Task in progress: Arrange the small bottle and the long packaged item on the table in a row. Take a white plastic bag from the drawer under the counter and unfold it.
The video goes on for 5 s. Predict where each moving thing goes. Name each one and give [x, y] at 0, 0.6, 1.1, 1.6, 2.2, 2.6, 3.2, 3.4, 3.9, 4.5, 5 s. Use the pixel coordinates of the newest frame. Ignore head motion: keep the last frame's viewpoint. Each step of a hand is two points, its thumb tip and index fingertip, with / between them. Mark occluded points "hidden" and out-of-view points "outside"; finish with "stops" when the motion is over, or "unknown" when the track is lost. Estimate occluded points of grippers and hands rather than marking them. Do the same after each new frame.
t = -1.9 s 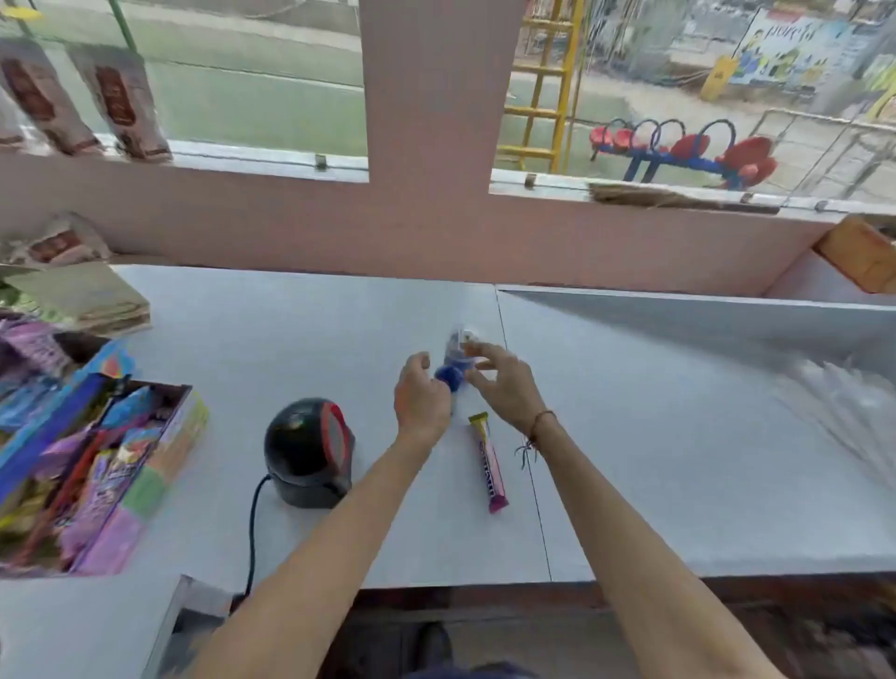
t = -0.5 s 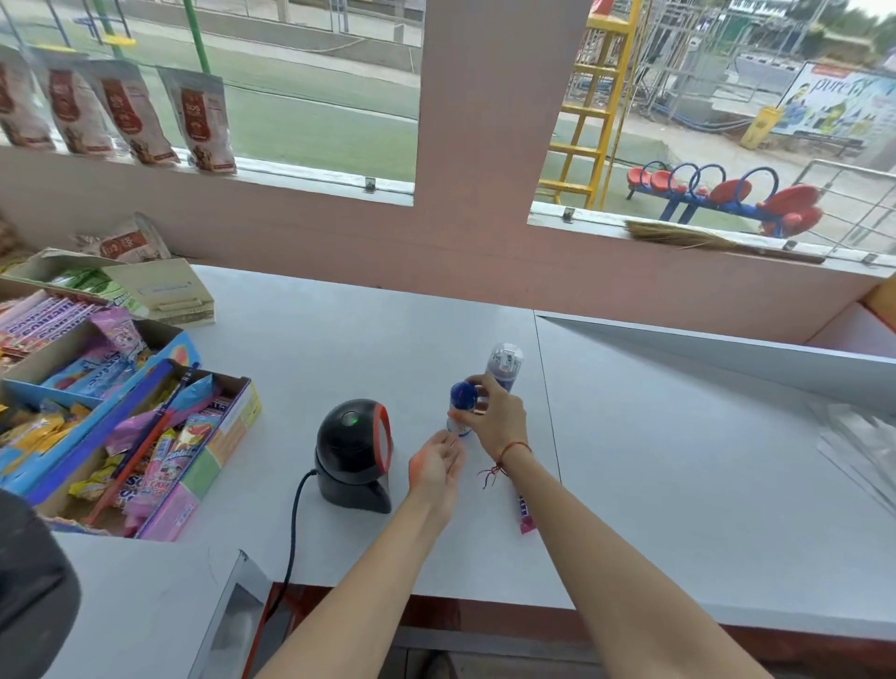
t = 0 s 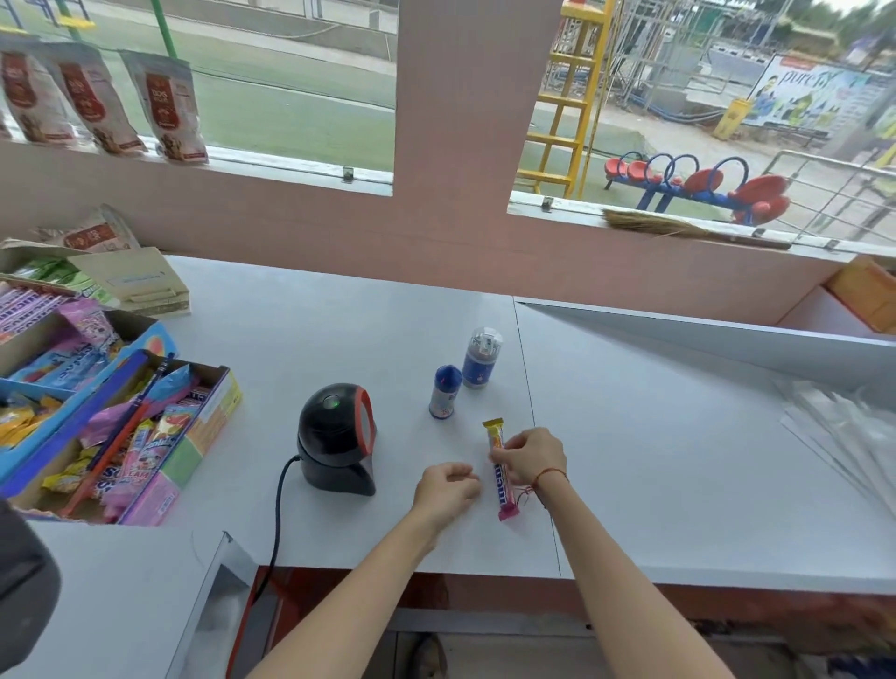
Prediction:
larger white bottle with blue label: [480, 358] [480, 358] [480, 358] [518, 376] [460, 397] [512, 402] [513, 413] stops
Mentos candy roll: [501, 469] [427, 471] [472, 435] [470, 420] stops
white plastic bag with red logo: hidden hidden hidden hidden hidden hidden outside outside outside outside [582, 625]
left hand: [480, 487]/[472, 473] [428, 481]/[447, 474] [461, 450]/[457, 450] [479, 450]/[476, 418] [455, 472]/[442, 441] [458, 479]/[468, 451] outside outside outside outside [630, 434]/[578, 429]
right hand: [488, 454]/[497, 455] [418, 439]/[431, 435] [490, 381]/[514, 353] [509, 356]/[535, 355] [440, 379]/[487, 381] [486, 399]/[536, 379] outside outside outside [474, 580]/[481, 554] [597, 465]/[601, 477]

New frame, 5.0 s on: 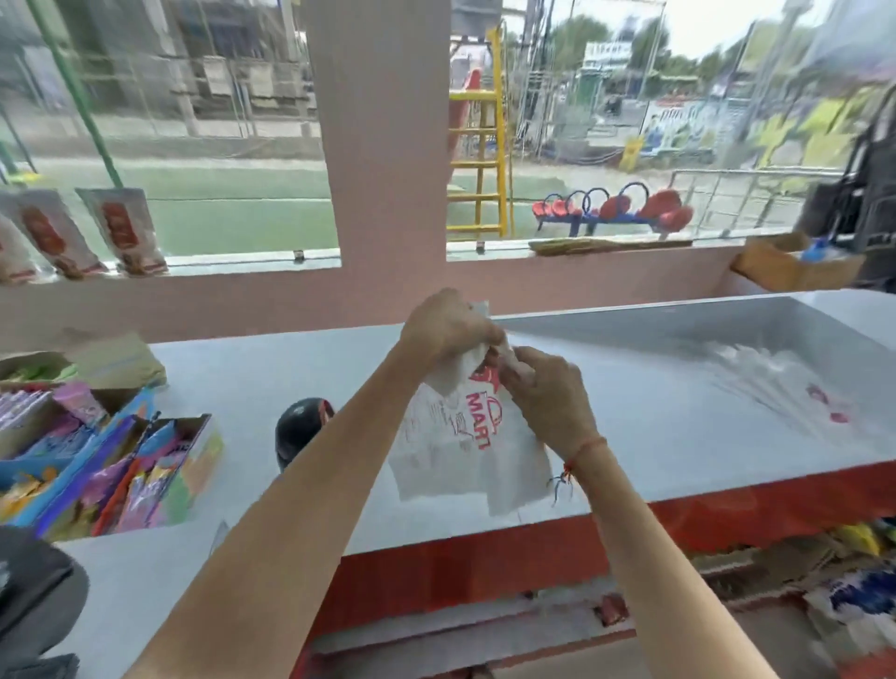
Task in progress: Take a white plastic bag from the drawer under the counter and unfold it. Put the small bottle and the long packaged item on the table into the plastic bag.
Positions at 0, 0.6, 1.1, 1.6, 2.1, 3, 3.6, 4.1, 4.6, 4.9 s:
small blue-capped bottle: [406, 382] [406, 382] [406, 382] [406, 382] [406, 382] [438, 306] [432, 297] stops
larger white bottle with blue label: [463, 386] [463, 386] [463, 386] [463, 386] [463, 386] [463, 386] [453, 358] [421, 320] [411, 314] [411, 314]
Mentos candy roll: [433, 404] [433, 404] [433, 404] [433, 404] [433, 404] [433, 404] [433, 404] [433, 404] [429, 417] [424, 323]
white plastic bag with red logo: [469, 420] [501, 210] [467, 226] [433, 232] [440, 225] [406, 247] [415, 278] [421, 264] [422, 288] [415, 285]
left hand: [507, 335]/[476, 343] [504, 208]/[496, 219] [467, 215]/[465, 197] [454, 195]/[445, 192] [433, 246]/[426, 253] [399, 257]/[393, 264] [403, 277]/[409, 285] [396, 269]/[396, 277] [393, 283]/[396, 286] [390, 287]/[396, 293]
right hand: [494, 364]/[503, 377] [522, 202]/[515, 208] [492, 197]/[493, 207] [468, 242]/[464, 247] [439, 274]/[439, 278] [447, 304]/[436, 302] [445, 358]/[439, 350] [428, 315]/[424, 313] [448, 394]/[435, 393] [420, 326]/[424, 313]

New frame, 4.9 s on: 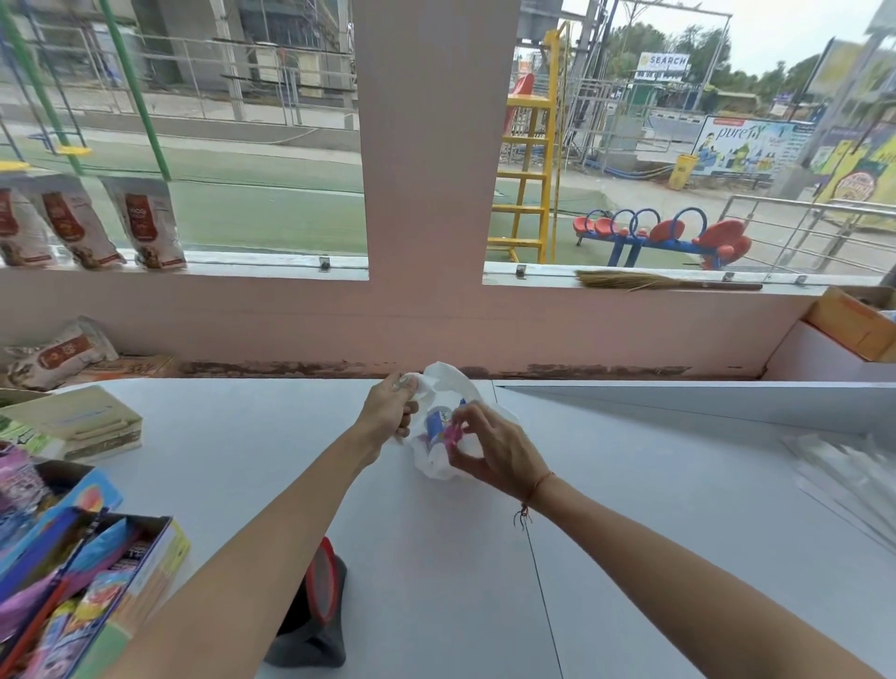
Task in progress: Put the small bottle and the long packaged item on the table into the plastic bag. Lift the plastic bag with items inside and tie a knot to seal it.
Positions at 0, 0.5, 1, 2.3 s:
Mentos candy roll: [454, 434] [430, 410] hidden hidden
white plastic bag with red logo: [451, 417] [451, 407] [479, 300] [432, 279]
left hand: [413, 377]/[420, 387] [404, 340]/[400, 356] [437, 144]/[442, 136] [402, 131]/[390, 126]
right hand: [449, 443]/[456, 426] [483, 415]/[484, 395] [557, 185]/[546, 192] [507, 190]/[507, 191]

